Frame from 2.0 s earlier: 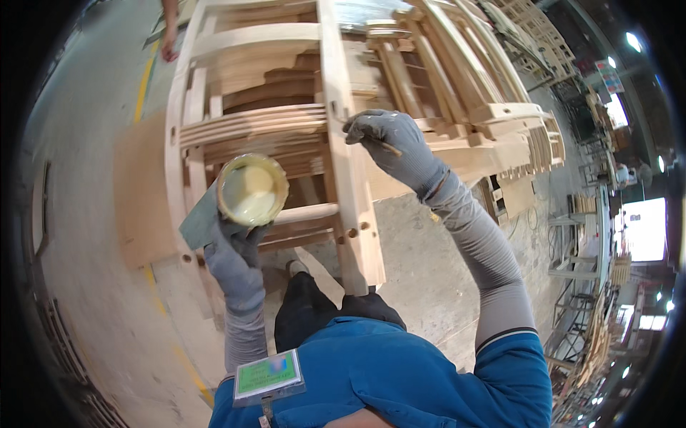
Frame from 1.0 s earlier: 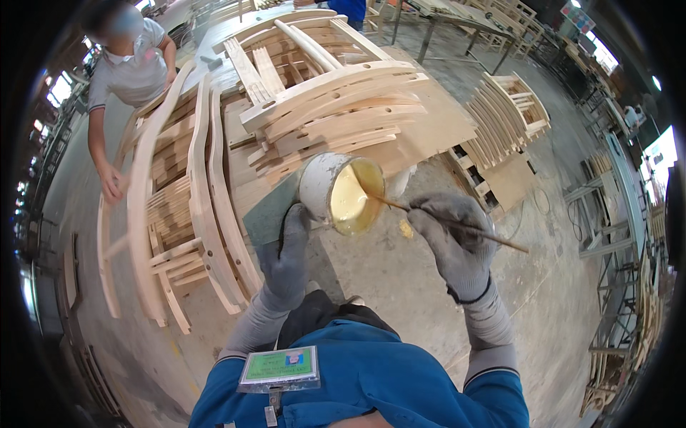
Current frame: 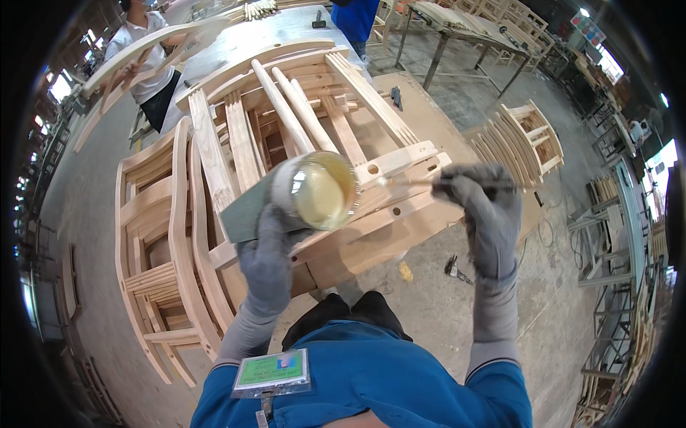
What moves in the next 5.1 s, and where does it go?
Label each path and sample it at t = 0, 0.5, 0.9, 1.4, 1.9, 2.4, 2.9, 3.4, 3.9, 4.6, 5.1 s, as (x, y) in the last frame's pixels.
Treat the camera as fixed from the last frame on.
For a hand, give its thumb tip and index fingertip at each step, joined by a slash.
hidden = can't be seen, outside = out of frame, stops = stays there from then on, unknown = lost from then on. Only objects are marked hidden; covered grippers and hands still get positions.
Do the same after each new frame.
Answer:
round glue cup: (315, 192) (261, 190) (265, 186) (304, 164) (271, 145) (261, 138) (214, 183) (209, 193) (211, 190) (224, 170) (186, 167)
thin wooden glue stick: (450, 183) (394, 119) (391, 125) (425, 110) (380, 145) (312, 61) (289, 13) (281, 21) (283, 15) (267, 90) (216, 115)
gray-green sheet: (247, 214) (206, 228) (211, 224) (244, 195) (225, 200) (216, 178) (183, 225) (179, 236) (182, 238) (187, 228) (155, 205)
left hand: (266, 212)/(272, 191) (226, 220)/(220, 199) (234, 218)/(227, 197) (262, 190)/(257, 172) (242, 184)/(234, 170) (229, 166)/(236, 152) (218, 209)/(196, 202) (197, 223)/(194, 212) (188, 227)/(195, 211) (199, 206)/(199, 191) (164, 193)/(173, 178)
right hand: (457, 184)/(457, 175) (377, 141)/(387, 137) (375, 149)/(390, 140) (401, 128)/(403, 112) (386, 159)/(392, 138) (319, 46)/(315, 47) (271, 19)/(278, 20) (270, 24)/(272, 24) (272, 19)/(275, 20) (258, 115)/(251, 109) (219, 99)/(217, 108)

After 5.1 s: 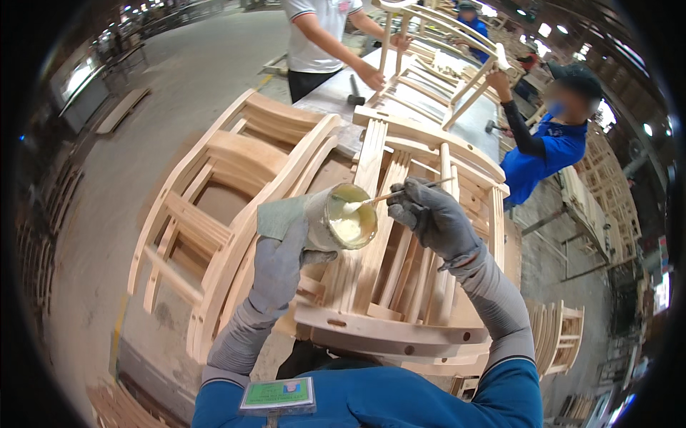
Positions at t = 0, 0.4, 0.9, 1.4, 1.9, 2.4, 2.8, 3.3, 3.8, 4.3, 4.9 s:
round glue cup: (342, 217) (294, 205) (271, 203) (269, 203) (296, 203) (363, 290) (332, 318) (257, 285) (262, 278) (264, 275) (268, 269)
thin wooden glue stick: (402, 192) (431, 102) (412, 96) (402, 81) (418, 137) (443, 287) (440, 324) (408, 328) (368, 327) (386, 326) (394, 329)
gray-green sheet: (281, 217) (247, 203) (227, 203) (223, 203) (243, 199) (289, 280) (261, 311) (201, 288) (206, 277) (207, 272) (208, 265)
left hand: (303, 221)/(317, 208) (257, 204)/(274, 195) (237, 204)/(256, 197) (237, 204)/(255, 196) (258, 203)/(275, 194) (309, 291)/(327, 269) (278, 319)/(299, 298) (214, 292)/(236, 275) (217, 282)/(236, 263) (218, 278)/(239, 260) (220, 272)/(241, 254)
right hand: (419, 183)/(406, 183) (426, 89)/(431, 99) (405, 86)/(411, 95) (390, 81)/(400, 86) (416, 135)/(419, 131) (466, 285)/(456, 277) (464, 324)/(454, 313) (412, 325)/(412, 323) (340, 328)/(355, 328) (352, 327)/(366, 325) (372, 314)/(381, 320)

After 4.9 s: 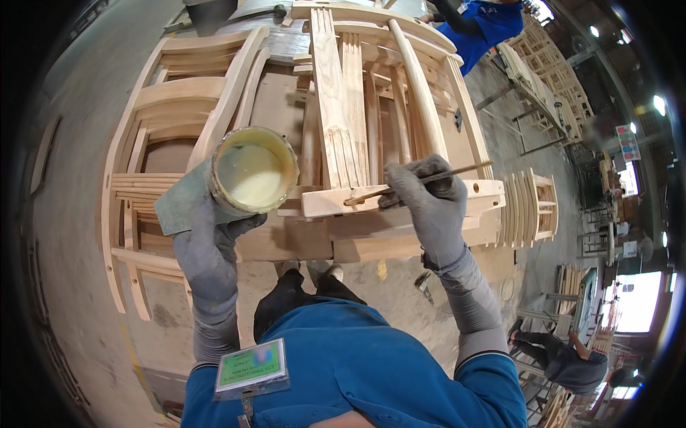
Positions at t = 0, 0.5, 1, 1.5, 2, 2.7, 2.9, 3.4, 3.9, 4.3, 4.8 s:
round glue cup: (253, 171) (263, 136) (259, 116) (431, 242) (437, 315) (133, 403) (124, 415) (144, 390) (118, 324) (111, 301) (104, 281)
thin wooden glue stick: (420, 181) (447, 201) (500, 273) (513, 367) (499, 388) (374, 416) outside outside (146, 385) (146, 356) (217, 312)
gray-green sheet: (181, 202) (196, 148) hidden hidden hidden outside outside (123, 392) (106, 344) (93, 308) (83, 283)
left hand: (199, 200)/(215, 171) (214, 150)/(231, 132) (327, 152)/(328, 126) (457, 265)/(460, 235) (452, 317)/(456, 286) outside/(127, 409) outside/(117, 417) (130, 395)/(124, 380) (111, 344)/(106, 329) (98, 308)/(96, 292) (88, 287)/(93, 275)
right hand: (392, 171)/(401, 177) (444, 207)/(449, 195) (493, 269)/(496, 260) (512, 365)/(514, 359) (499, 388)/(498, 382) (374, 416)/(377, 407) outside (158, 423)/(152, 421) (159, 404)/(156, 400) (150, 364)/(151, 357) (210, 305)/(218, 305)

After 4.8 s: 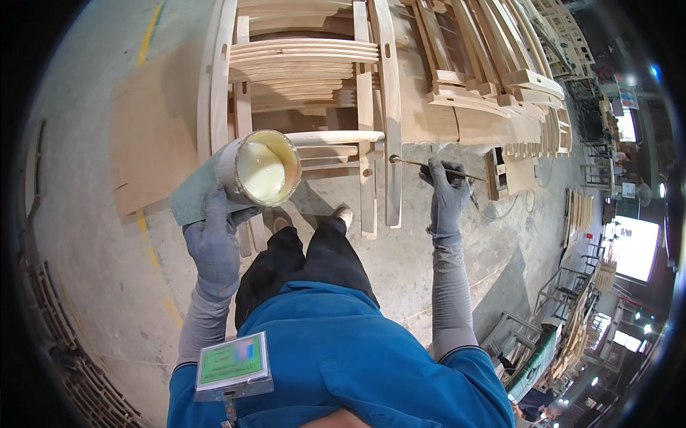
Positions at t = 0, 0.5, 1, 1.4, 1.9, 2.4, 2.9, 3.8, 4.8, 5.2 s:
round glue cup: (259, 169) (238, 172) (216, 176) (183, 190) (168, 222) (176, 211) (148, 247) (152, 237) (173, 177) (178, 162)
thin wooden glue stick: (439, 169) (434, 169) (430, 169) (422, 172) (272, 265) (232, 273) (225, 147) (228, 152) (285, 233) (265, 31)
gray-green sheet: (194, 196) (175, 205) (157, 214) (136, 237) (149, 284) (152, 265) (137, 292) (137, 282) (130, 244) (137, 218)
right hand: (435, 162)/(436, 163) (427, 160)/(426, 166) (421, 155)/(422, 166) (415, 167)/(417, 158) (269, 268)/(253, 259) (252, 294)/(247, 275) (215, 164)/(222, 156) (221, 160)/(222, 152) (289, 247)/(295, 220) (284, 9)/(292, 8)

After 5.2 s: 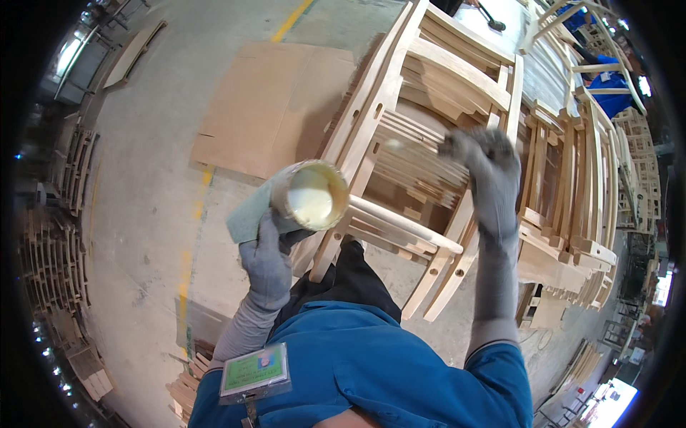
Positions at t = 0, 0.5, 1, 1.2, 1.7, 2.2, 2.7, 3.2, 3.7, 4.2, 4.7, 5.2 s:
round glue cup: (310, 196) (273, 200) (276, 195) (275, 194) (311, 185) (351, 192) (391, 206) (369, 189) (337, 178) (325, 182) (299, 199) (337, 232)
thin wooden glue stick: (439, 148) (406, 85) (412, 89) (402, 89) (454, 151) (439, 311) (451, 263) (534, 181) (509, 175) (515, 169) (502, 209) (485, 348)
gray-green sheet: (248, 215) (222, 226) (224, 218) (221, 217) (242, 208) (272, 229) (315, 220) (308, 189) (277, 185) (264, 191) (239, 213) (280, 231)
left hand: (269, 215)/(272, 194) (236, 221)/(243, 205) (246, 214)/(251, 197) (243, 215)/(248, 198) (264, 204)/(266, 182) (295, 227)/(284, 202) (338, 223)/(336, 196) (320, 194)/(337, 178) (293, 188)/(306, 170) (278, 193)/(292, 176) (254, 216)/(269, 194) (295, 242)/(317, 222)
right hand: (463, 142)/(466, 138) (395, 83)/(400, 87) (397, 93)/(402, 92) (386, 97)/(393, 97) (457, 147)/(463, 134) (423, 325)/(435, 319) (463, 284)/(474, 275) (535, 174)/(536, 178) (508, 169)/(514, 171) (509, 163)/(520, 169) (500, 220)/(498, 213) (488, 334)/(497, 330)

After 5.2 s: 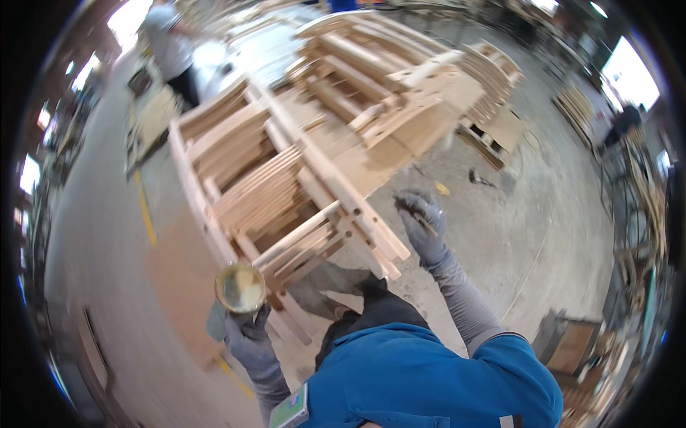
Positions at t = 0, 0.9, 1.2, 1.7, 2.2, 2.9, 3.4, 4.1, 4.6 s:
round glue cup: (240, 289) (440, 175) (489, 159) (492, 126) (459, 63) (430, 54) (386, 79) (360, 82) (411, 49)
thin wooden glue stick: (416, 216) (555, 210) (588, 220) (581, 202) (564, 131) (489, 40) (441, 44) (443, 31) (443, 27)
gray-green sheet: (217, 320) hidden hidden hidden (438, 59) (416, 55) (390, 87) (362, 93) (399, 60)
left hand: (227, 317)/(228, 296) (451, 192)/(424, 179) (486, 163)/(476, 153) (485, 125)/(481, 120) (454, 67)/(447, 62) (423, 55)/(414, 51) (394, 83)/(379, 83) (368, 90)/(356, 89) (405, 57)/(397, 54)
right hand: (402, 209)/(400, 199) (551, 205)/(555, 198) (585, 215)/(589, 211) (578, 198)/(581, 196) (559, 128)/(560, 125) (489, 42)/(490, 38) (437, 41)/(429, 40) (446, 34)/(441, 26) (433, 33)/(433, 27)

